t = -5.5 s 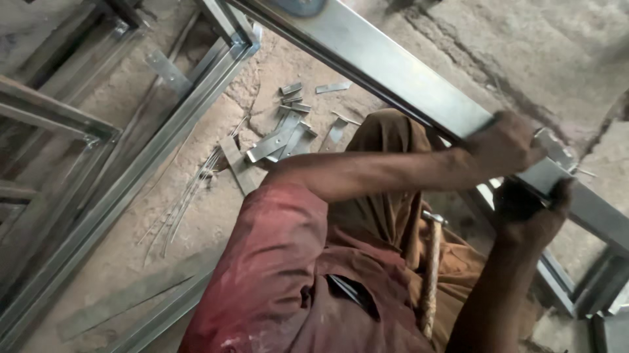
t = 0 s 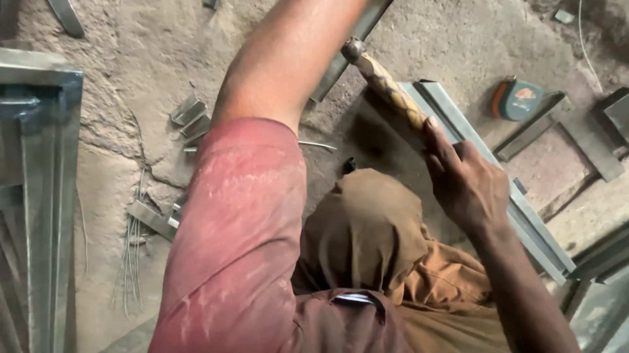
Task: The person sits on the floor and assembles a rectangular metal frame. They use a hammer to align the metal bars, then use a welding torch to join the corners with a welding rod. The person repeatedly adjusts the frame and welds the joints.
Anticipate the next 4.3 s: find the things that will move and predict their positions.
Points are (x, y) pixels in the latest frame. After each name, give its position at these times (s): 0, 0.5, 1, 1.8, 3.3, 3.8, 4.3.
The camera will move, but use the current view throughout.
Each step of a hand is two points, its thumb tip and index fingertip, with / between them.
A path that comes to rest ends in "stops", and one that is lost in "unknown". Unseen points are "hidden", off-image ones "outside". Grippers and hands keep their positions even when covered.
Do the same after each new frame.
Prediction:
wooden-handled ball-peen hammer: (395, 96) (388, 106) (437, 185) (496, 253) hidden hidden hidden
long steel frame bar with hinge: hidden hidden outside (285, 108) (316, 76) stops
right hand: (429, 164)/(435, 130) (425, 170)/(423, 136) (436, 230)/(451, 206) (448, 261)/(476, 240) outside unknown

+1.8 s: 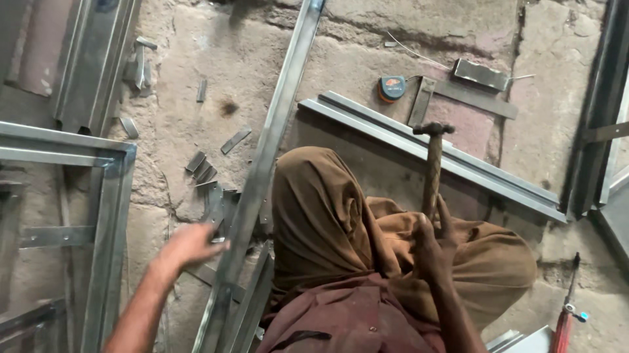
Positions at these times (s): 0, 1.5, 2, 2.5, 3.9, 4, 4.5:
wooden-handled ball-peen hammer: (432, 176) hidden hidden hidden (418, 85) (441, 159) (499, 237)
long steel frame bar with hinge: (265, 162) (277, 132) (273, 133) (273, 130) (283, 108) (280, 113) (265, 124)
left hand: (231, 237)/(218, 223) (285, 94)/(295, 51) (284, 94)/(294, 49) (284, 93)/(295, 49) (300, 79)/(287, 45) (283, 101)/(268, 74) (231, 206)/(222, 200)
right hand: (422, 216)/(437, 193) (402, 4)/(408, 10) unknown

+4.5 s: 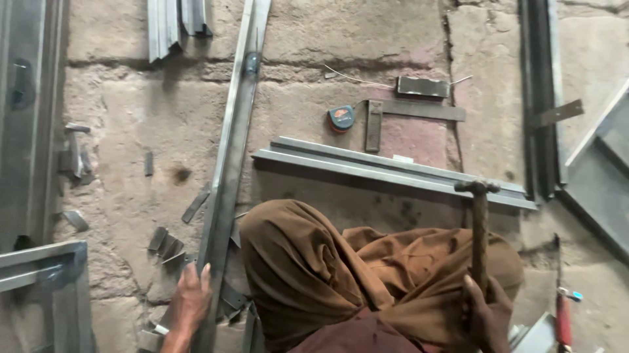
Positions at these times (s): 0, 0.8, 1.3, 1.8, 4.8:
wooden-handled ball-peen hammer: (480, 240) (446, 248) (392, 260) stops
long steel frame bar with hinge: (226, 176) outside outside outside outside
long steel frame bar with flat tabs: (542, 93) (542, 93) (549, 107) (556, 120) (531, 148)
short mitred steel frame bar: (393, 172) (393, 172) (388, 170) (395, 175) (376, 191)
left hand: (208, 270)/(197, 265) (357, 140)/(359, 131) (315, 181)/(316, 171) (334, 170)/(342, 135) (261, 65)/(243, 57)
right hand: (469, 280)/(468, 274) (438, 289)/(440, 280) (418, 270)/(415, 256) (543, 158)/(553, 157) (552, 247)/(560, 254)

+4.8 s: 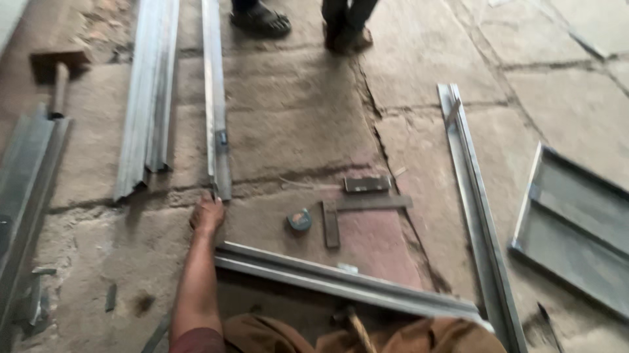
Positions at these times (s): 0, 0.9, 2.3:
wooden-handled ball-peen hammer: (362, 333) outside (585, 305)
long steel frame bar with hinge: (215, 93) (227, 97) (227, 97)
long steel frame bar with flat tabs: (479, 221) (485, 306) (479, 299)
short mitred steel frame bar: (349, 286) (359, 289) (396, 287)
left hand: (225, 186)/(209, 181) (264, 256)/(259, 249) outside
right hand: (540, 319)/(552, 326) outside outside

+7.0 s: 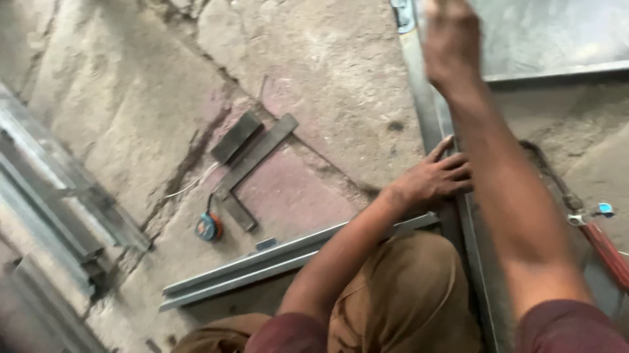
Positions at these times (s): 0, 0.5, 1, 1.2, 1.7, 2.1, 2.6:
wooden-handled ball-peen hammer: hidden (558, 201) (541, 225) stops
long steel frame bar with flat tabs: (444, 172) (437, 124) (445, 139) (445, 139) (460, 143) (469, 124) (342, 29)
short mitred steel frame bar: (295, 257) (295, 257) (285, 249) (284, 248) (269, 260) (266, 257) (285, 239)
left hand: (458, 185)/(486, 177) (445, 181)/(472, 151) (252, 247)/(248, 241) (265, 252)/(260, 245) (291, 259)/(282, 246) (294, 252)/(281, 234) (282, 234)/(277, 210)

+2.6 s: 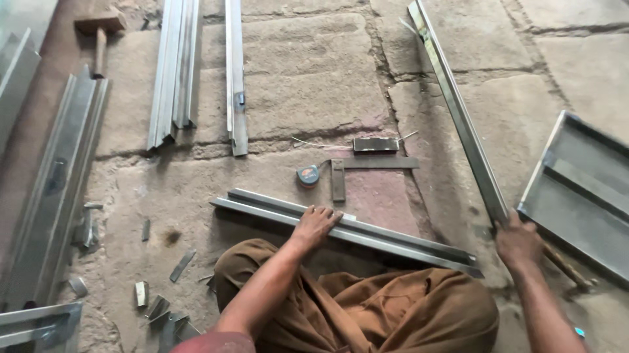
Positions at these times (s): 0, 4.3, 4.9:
long steel frame bar with flat tabs: (472, 147) hidden (435, 96)
short mitred steel frame bar: (344, 229) (350, 230) (327, 222)
left hand: (330, 229)/(345, 209) (387, 246)/(389, 208) (351, 260)/(355, 239)
right hand: (494, 216)/(508, 207) (443, 238)/(448, 233) (533, 336)/(552, 342)

